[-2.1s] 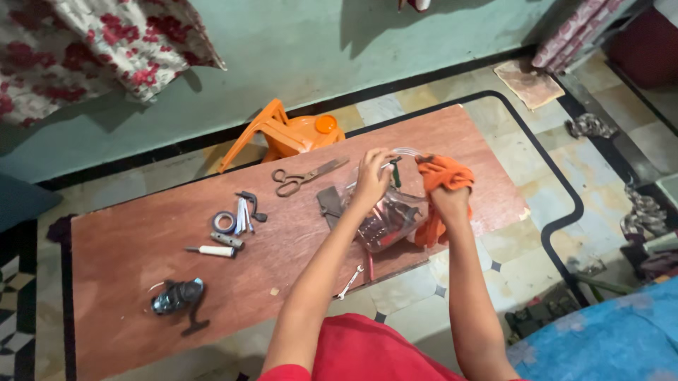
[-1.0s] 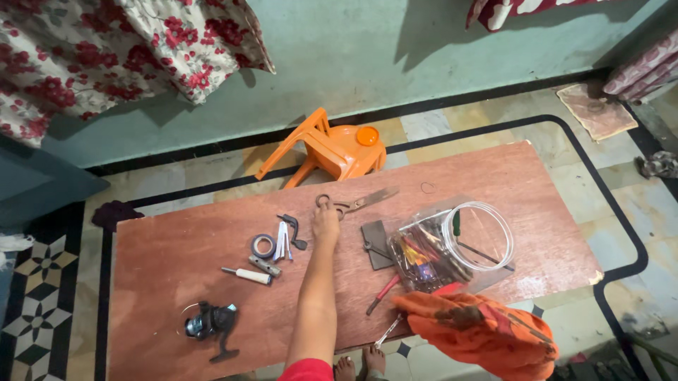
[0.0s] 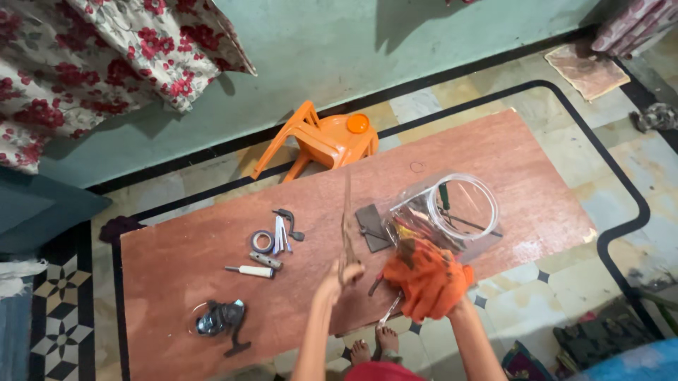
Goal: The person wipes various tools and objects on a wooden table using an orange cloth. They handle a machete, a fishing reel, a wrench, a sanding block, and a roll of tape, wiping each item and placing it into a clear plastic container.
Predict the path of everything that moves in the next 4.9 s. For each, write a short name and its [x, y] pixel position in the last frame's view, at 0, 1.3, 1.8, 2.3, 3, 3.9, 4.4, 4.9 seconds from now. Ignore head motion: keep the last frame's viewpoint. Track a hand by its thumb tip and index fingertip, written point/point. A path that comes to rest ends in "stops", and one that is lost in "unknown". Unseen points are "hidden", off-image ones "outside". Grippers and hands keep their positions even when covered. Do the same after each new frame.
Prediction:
orange cloth: [428, 278] [411, 266] [378, 295] [397, 297] [428, 278] [406, 322] [381, 327] [385, 313]
large rusty scissors: [347, 235] [392, 308] [382, 279] [384, 290] [374, 329] [385, 295] [380, 292] [368, 272]
left hand: [361, 266]/[354, 262] [392, 352]/[381, 349] [353, 329]/[332, 331] [346, 331]/[334, 341] [331, 356]/[323, 369] [353, 340]/[339, 349] [356, 333]/[337, 341] [365, 322]/[351, 316]
right hand: [432, 256]/[413, 253] [420, 221]/[409, 221] [378, 280]/[374, 265] [390, 281]/[382, 270] [439, 244]/[426, 239] [377, 309]/[377, 300] [363, 320]/[360, 308] [366, 308]/[363, 298]

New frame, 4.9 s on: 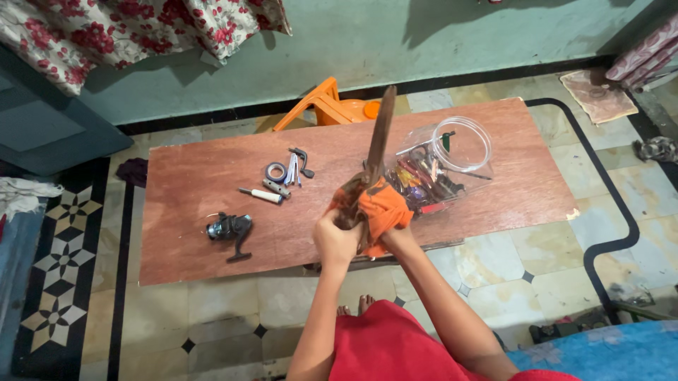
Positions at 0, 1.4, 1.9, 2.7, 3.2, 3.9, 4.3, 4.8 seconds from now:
orange cloth: [381, 212] [403, 175] [391, 190] [382, 198] [384, 182] [397, 181] [392, 194] [389, 208]
large rusty scissors: [371, 176] [370, 220] [367, 215] [359, 166] [371, 143] [380, 134] [364, 124] [354, 134]
left hand: [363, 219]/[351, 216] [377, 280]/[372, 279] [374, 283]/[367, 284] [368, 215]/[368, 203] [364, 189]/[356, 187] [360, 168]/[346, 164] [359, 161]/[346, 181] [351, 169]/[346, 190]
right hand: [365, 205]/[364, 199] [394, 146]/[395, 141] [379, 162]/[385, 167] [366, 182]/[367, 176] [369, 178]/[368, 169] [381, 175]/[380, 163] [375, 181]/[377, 165] [394, 183]/[379, 175]

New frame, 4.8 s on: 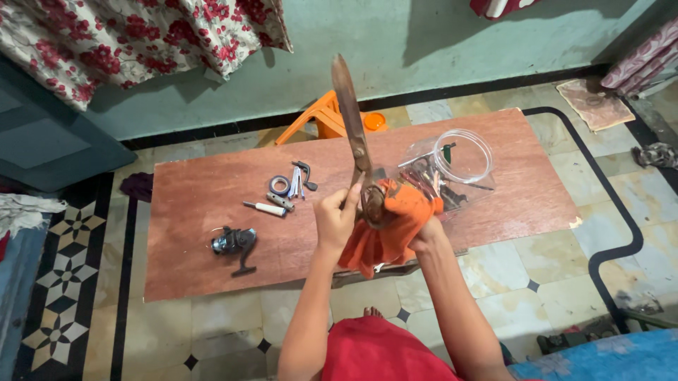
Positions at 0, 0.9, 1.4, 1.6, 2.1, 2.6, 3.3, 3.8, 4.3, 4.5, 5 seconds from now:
orange cloth: [394, 222] [396, 243] [382, 241] [387, 250] [405, 268] [397, 269] [394, 292] [406, 255] [392, 263] [407, 248] [390, 268]
large rusty scissors: [359, 150] [375, 162] [356, 178] [365, 181] [361, 188] [360, 182] [345, 181] [389, 188] [376, 190] [386, 194] [361, 197]
left hand: [356, 185]/[352, 205] [367, 201]/[363, 219] [352, 207]/[368, 213] [359, 210]/[375, 220] [358, 214]/[373, 230] [366, 225]/[379, 231] [347, 215]/[346, 240] [373, 227]/[357, 237] [368, 223]/[353, 237] [378, 232]/[365, 242] [362, 227]/[359, 229]
right hand: [398, 198]/[383, 190] [386, 233]/[376, 218] [373, 230]/[368, 216] [374, 238]/[370, 225] [377, 259]/[383, 237] [376, 271]/[362, 237] [403, 264]/[391, 252] [389, 239]/[378, 242] [388, 234]/[385, 225] [378, 238]/[383, 223] [367, 249]/[373, 247]

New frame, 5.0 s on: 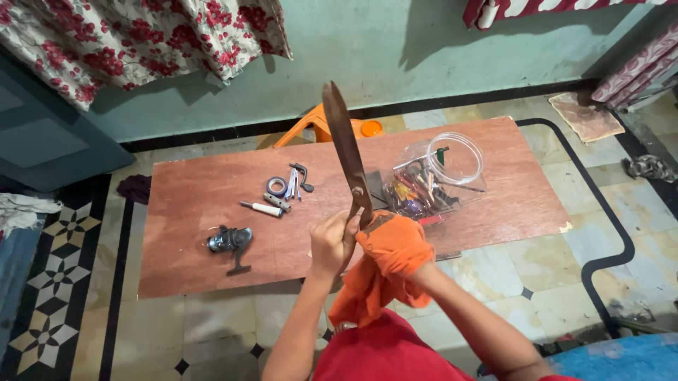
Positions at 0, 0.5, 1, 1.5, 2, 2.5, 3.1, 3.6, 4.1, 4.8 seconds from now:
orange cloth: [386, 259] [395, 248] [392, 234] [396, 204] [391, 190] [359, 255] [378, 218] [371, 246] [386, 245] [385, 255]
large rusty scissors: [357, 188] [359, 195] [383, 182] [366, 161] [350, 142] [354, 165] [335, 159] [346, 165] [325, 164] [300, 184]
left hand: [358, 217]/[356, 220] [352, 223]/[344, 225] [357, 209]/[347, 226] [356, 187]/[354, 204] [346, 108]/[360, 124] [326, 102]/[334, 137] [331, 125]/[344, 147] [351, 129]/[354, 154] [311, 125]/[326, 148] [264, 136]/[289, 155]
right hand: [363, 242]/[368, 239] [361, 255]/[360, 238] [374, 205]/[370, 199] [367, 177]/[374, 182] [359, 180]/[363, 179] [353, 215]/[349, 201] [359, 226]/[355, 212] [356, 237]/[355, 225] [366, 228]/[365, 209] [361, 249]/[351, 241]

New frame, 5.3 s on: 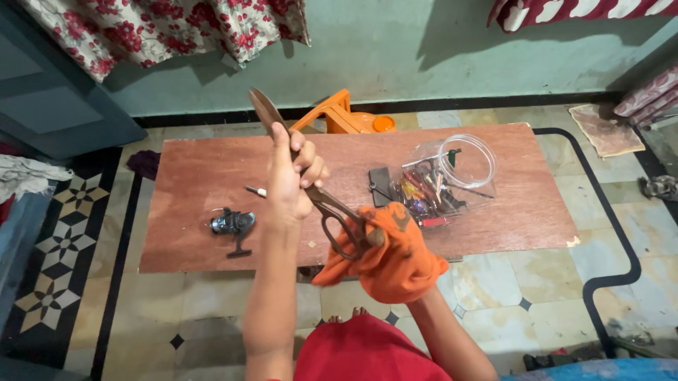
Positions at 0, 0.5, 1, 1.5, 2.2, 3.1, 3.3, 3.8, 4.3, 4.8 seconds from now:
orange cloth: [392, 257] [389, 245] [392, 240] [410, 224] [485, 234] [520, 175] [509, 186] [491, 184] [508, 175] [485, 177]
large rusty scissors: [305, 180] [302, 172] [311, 168] [329, 194] [433, 156] [472, 174] [470, 173] [467, 165] [468, 165] [457, 162]
left hand: [270, 126]/[295, 150] [265, 122]/[290, 141] [281, 120]/[301, 141] [303, 149]/[321, 170] [411, 119]/[416, 118] [449, 165]/[443, 153] [443, 160]/[445, 152] [456, 176]/[443, 152] [453, 178]/[439, 154] [449, 178]/[439, 154]
right hand: [371, 235]/[357, 229] [364, 224]/[356, 211] [365, 225]/[363, 219] [376, 222]/[380, 207] [494, 202]/[488, 195] [494, 168]/[495, 154] [483, 167]/[487, 165] [466, 164]/[468, 166] [493, 149]/[501, 147] [454, 163]/[459, 160]

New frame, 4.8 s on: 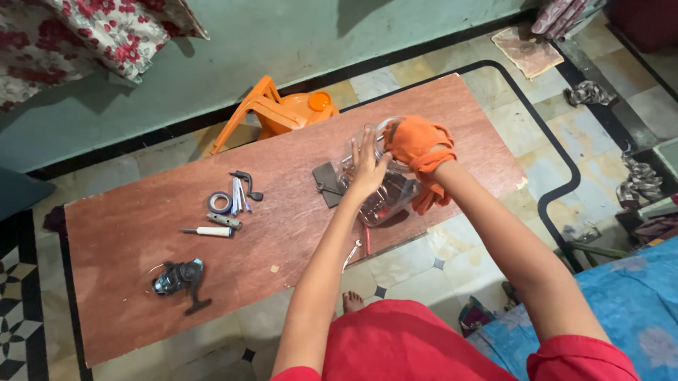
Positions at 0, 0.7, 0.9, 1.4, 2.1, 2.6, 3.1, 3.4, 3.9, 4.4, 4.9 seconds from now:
orange cloth: [422, 151] [426, 165] [430, 163] [423, 160] [447, 197] [434, 247] [379, 235] [332, 232] [287, 240] [309, 225] [329, 209]
white-handled screwdriver tool: [209, 231] [209, 231] [209, 231] [209, 231] [209, 231] [197, 235] [199, 233] [228, 246] [272, 222] [303, 248] [312, 215]
clear plastic jar of tools: [381, 178] [382, 175] [385, 173] [381, 171] [386, 157] stops
left hand: [388, 156]/[372, 132] [388, 156]/[370, 132] [389, 155]/[371, 131] [374, 155]/[356, 134] [250, 235]/[237, 226] [233, 240]/[223, 230] [224, 238]/[202, 242] [248, 248]/[245, 252] [284, 232]/[277, 228] [309, 235]/[312, 230] [316, 222]/[313, 218]
right hand: [388, 145]/[391, 139] [391, 157]/[395, 154] [385, 158]/[389, 157] [386, 156]/[391, 154] [409, 155]/[398, 143] [418, 213]/[402, 196] [357, 192]/[339, 180] [343, 187]/[323, 179] [274, 199]/[250, 198] [304, 195]/[283, 206] [325, 157]/[319, 167]

